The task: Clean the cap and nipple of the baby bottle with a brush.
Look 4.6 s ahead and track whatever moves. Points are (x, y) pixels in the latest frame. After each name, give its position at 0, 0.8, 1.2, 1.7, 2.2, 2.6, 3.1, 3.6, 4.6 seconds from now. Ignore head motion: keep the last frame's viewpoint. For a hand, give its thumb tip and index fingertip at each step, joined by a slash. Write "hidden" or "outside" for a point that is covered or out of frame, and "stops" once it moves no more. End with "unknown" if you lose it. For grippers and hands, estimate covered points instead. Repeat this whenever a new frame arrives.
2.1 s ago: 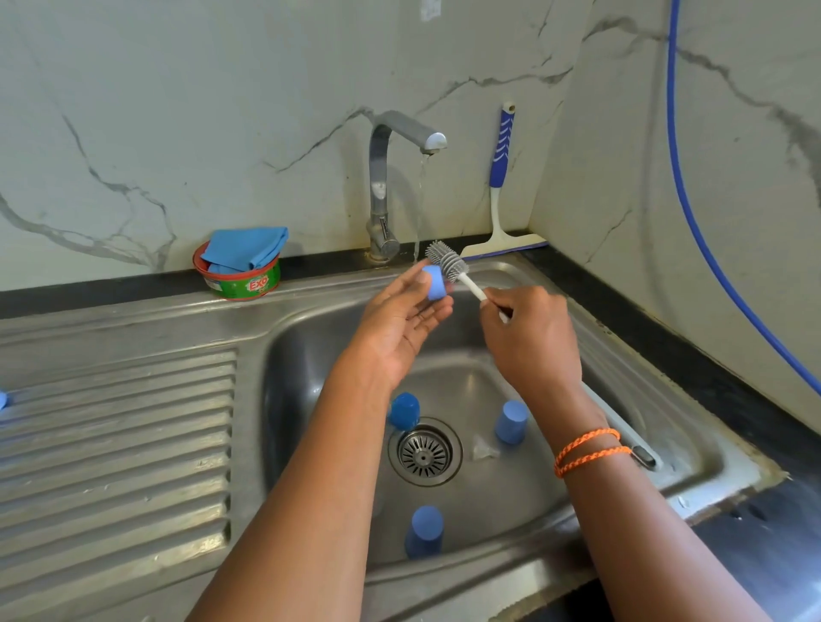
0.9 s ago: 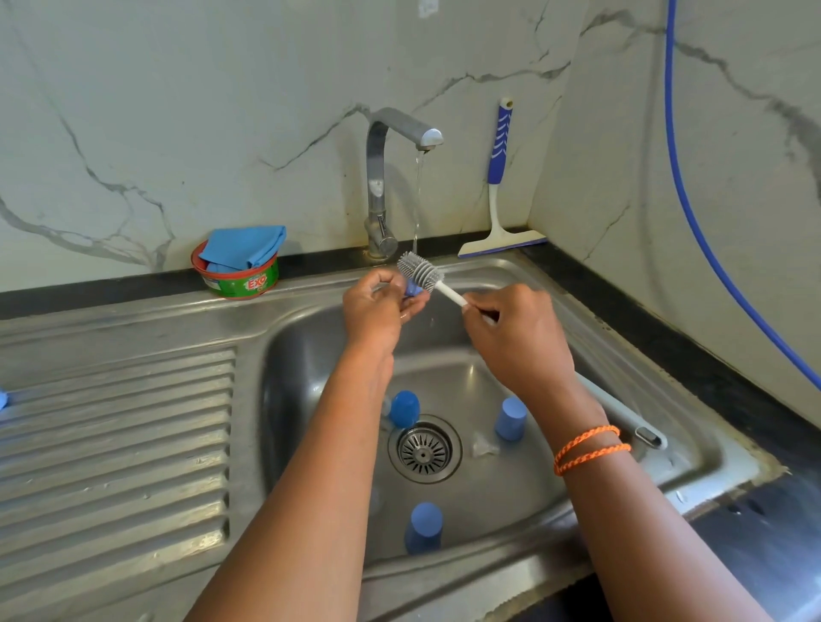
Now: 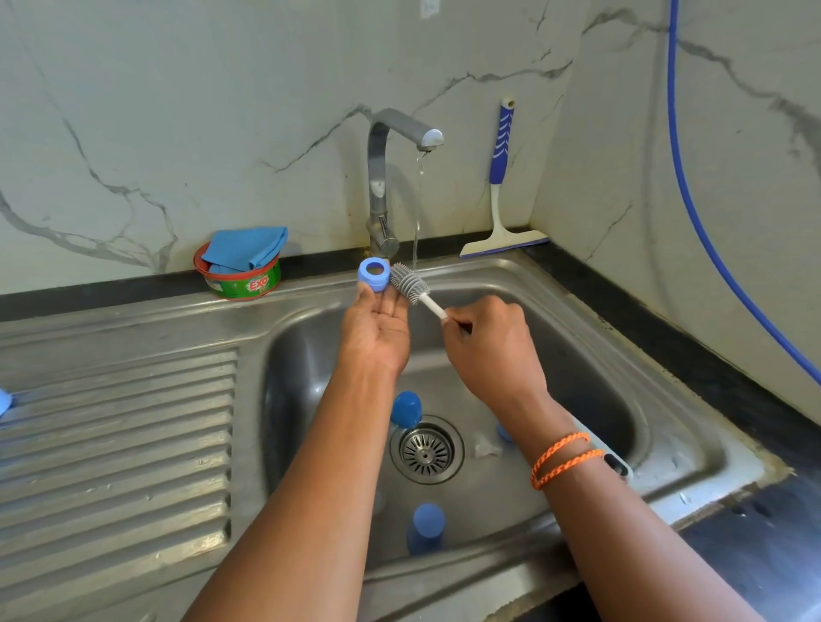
grey and white bottle brush: (434, 307) (446, 297) (457, 289) (460, 289) (440, 301) (453, 298) (441, 301) (467, 284) (442, 295)
light blue bottle ring cap: (375, 273) (413, 287) (427, 291) (417, 281) (385, 270) (409, 277) (403, 293) (431, 284) (398, 280)
left hand: (372, 287)/(387, 279) (412, 286)/(416, 284) (417, 295)/(422, 295) (401, 289)/(417, 278) (376, 279)/(392, 274) (396, 284)/(407, 281) (400, 282)/(401, 282) (417, 285)/(427, 284) (395, 283)/(400, 280)
right hand: (455, 319)/(462, 347) (468, 311)/(476, 340) (477, 306)/(490, 337) (475, 303)/(478, 327) (460, 314)/(466, 344) (474, 314)/(480, 343) (463, 311)/(464, 336) (488, 300)/(495, 331) (465, 308)/(469, 334)

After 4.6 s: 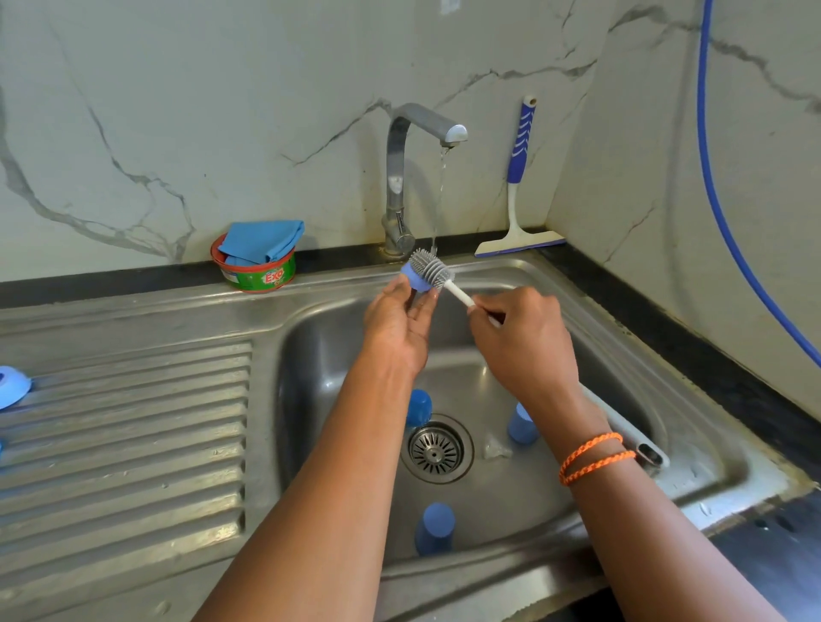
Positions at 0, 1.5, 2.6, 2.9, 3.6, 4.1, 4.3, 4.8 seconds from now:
grey and white bottle brush: (459, 294) (467, 314) (464, 314) (458, 300) (447, 297) (451, 303) (484, 312) (538, 341)
light blue bottle ring cap: (414, 277) (416, 295) (419, 297) (410, 287) (403, 281) (562, 269) (562, 269) (534, 309)
left hand: (411, 280)/(416, 277) (416, 284)/(421, 291) (420, 281)/(426, 280) (405, 269)/(423, 270) (395, 255)/(410, 268) (418, 291)/(428, 287) (431, 303)/(442, 299) (497, 299)/(500, 309)
right hand: (483, 307)/(486, 334) (491, 320)/(474, 307) (485, 321)/(479, 330) (478, 313)/(472, 322) (467, 307)/(469, 326) (468, 315)/(477, 332) (495, 324)/(498, 333) (556, 346)/(563, 336)

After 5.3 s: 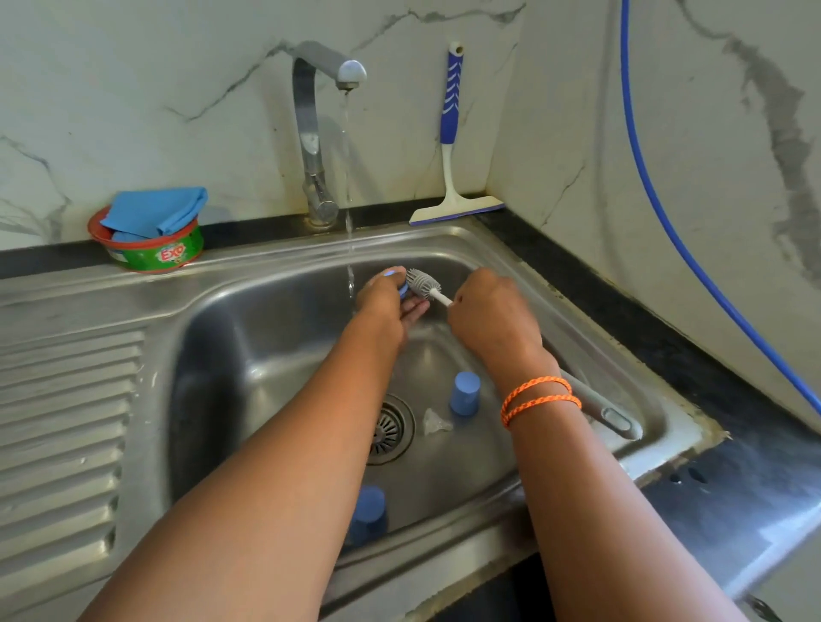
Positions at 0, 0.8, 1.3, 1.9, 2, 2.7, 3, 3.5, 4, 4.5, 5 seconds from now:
grey and white bottle brush: (441, 298) (391, 301) (374, 285) (367, 295) (365, 294) (371, 284) (356, 293) (389, 292) (377, 266) (374, 267) (384, 291)
light blue bottle ring cap: (399, 283) (276, 291) (276, 262) (294, 263) (288, 256) (297, 260) (267, 247) (250, 268) (272, 244) (265, 243) (290, 265)
left hand: (405, 275)/(408, 272) (332, 264)/(348, 284) (326, 240)/(354, 258) (335, 247)/(350, 248) (328, 239)/(346, 246) (346, 244)/(355, 241) (304, 233)/(336, 249) (307, 244)/(333, 235) (333, 240)/(351, 252) (318, 233)/(348, 249) (356, 248)/(360, 266)
right hand: (462, 301)/(466, 292) (417, 302)/(430, 320) (393, 293)/(402, 313) (381, 305)/(359, 319) (375, 304)/(354, 317) (393, 306)/(387, 320) (364, 301)/(343, 305) (404, 305)/(401, 321) (395, 281)/(395, 310) (393, 280)/(400, 311) (402, 291)/(410, 290)

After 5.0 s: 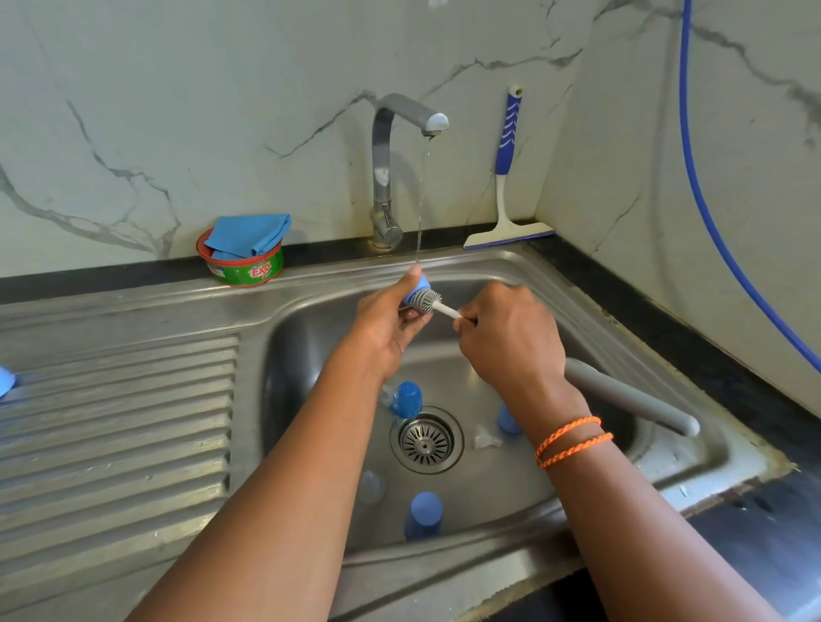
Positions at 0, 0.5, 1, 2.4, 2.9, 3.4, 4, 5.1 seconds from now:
grey and white bottle brush: (446, 310) (447, 306) (449, 300) (447, 306) (437, 301) (425, 306) (428, 307) (470, 296)
light blue bottle ring cap: (417, 290) (425, 280) (430, 272) (429, 278) (418, 275) (406, 281) (412, 274) (430, 281)
left hand: (422, 271)/(422, 287) (416, 273)/(428, 278) (417, 264)/(441, 276) (418, 259)/(431, 278) (402, 260)/(411, 277) (389, 262)/(400, 282) (396, 255)/(406, 278) (422, 275)/(435, 281)
right hand: (464, 312)/(470, 310) (459, 319)/(450, 331) (459, 309)/(443, 322) (455, 315)/(435, 327) (446, 310)/(445, 326) (440, 315)/(442, 320) (434, 318)/(414, 320) (482, 303)/(477, 295)

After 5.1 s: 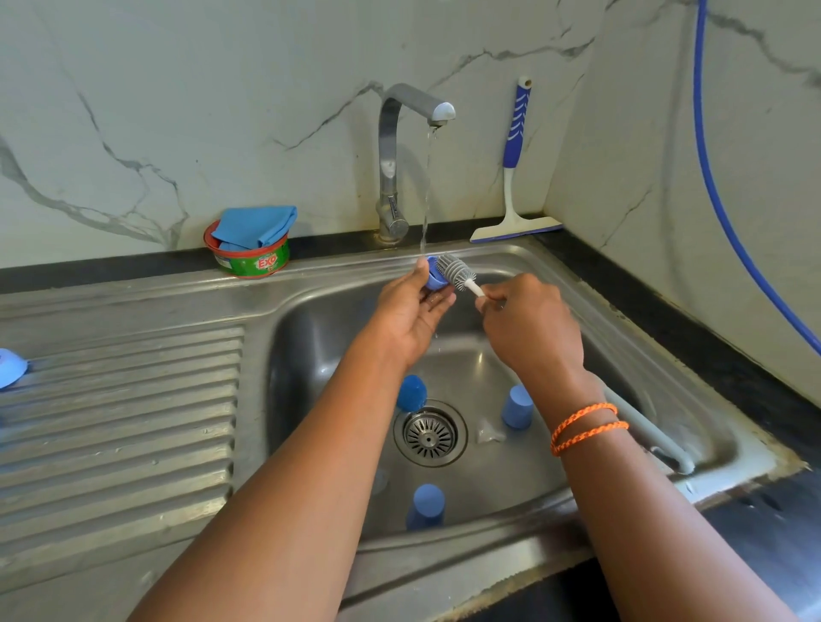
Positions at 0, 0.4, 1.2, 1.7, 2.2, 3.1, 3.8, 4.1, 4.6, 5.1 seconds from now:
grey and white bottle brush: (475, 289) (471, 296) (358, 282) (105, 350) (40, 399) (416, 326) (446, 294) (453, 284) (452, 282) (446, 272)
light blue bottle ring cap: (435, 273) (420, 272) (278, 277) (14, 384) outside outside hidden hidden hidden hidden
clear bottle nipple: (381, 480) (381, 480) (381, 480) (381, 480) (381, 480) (381, 480) (422, 353) (411, 275) (406, 260) (416, 263)
left hand: (427, 267)/(440, 274) (414, 256)/(423, 273) (289, 272)/(280, 263) (32, 393)/(22, 359) outside (401, 364)/(404, 366) (403, 355)/(436, 353) (410, 281)/(415, 278) (403, 259)/(410, 256) (404, 262)/(418, 259)
right hand: (487, 296)/(483, 288) (485, 303)/(484, 297) (375, 298)/(376, 302) (117, 362)/(119, 354) (50, 406)/(55, 393) (445, 329)/(424, 332) (460, 301)/(460, 301) (464, 290)/(456, 292) (474, 295)/(477, 319) (463, 285)/(467, 311)

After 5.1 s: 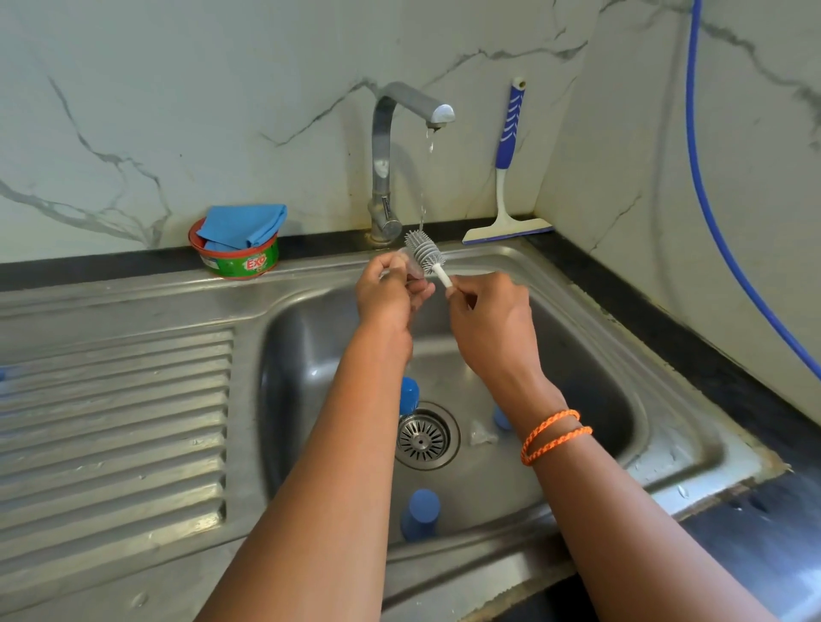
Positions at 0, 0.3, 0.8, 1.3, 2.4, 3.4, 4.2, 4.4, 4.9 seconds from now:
grey and white bottle brush: (443, 277) (440, 291) (442, 284) (456, 269) (446, 281) (467, 268) (446, 285) (457, 279) (441, 288)
clear bottle nipple: (410, 265) (399, 265) (402, 263) (426, 259) (416, 268) (427, 262) (396, 264) (422, 264) (408, 259)
left hand: (399, 265)/(412, 261) (395, 267)/(406, 262) (395, 267)/(405, 259) (418, 273)/(431, 266) (420, 261)/(421, 268) (421, 267)/(423, 265) (398, 269)/(411, 271) (428, 267)/(438, 275) (409, 270)/(416, 261)
right hand: (459, 290)/(464, 317) (460, 303)/(466, 334) (461, 298)/(469, 328) (474, 290)/(473, 317) (465, 295)/(470, 323) (487, 287)/(482, 307) (465, 298)/(464, 323) (472, 293)/(471, 317) (455, 298)/(453, 326)

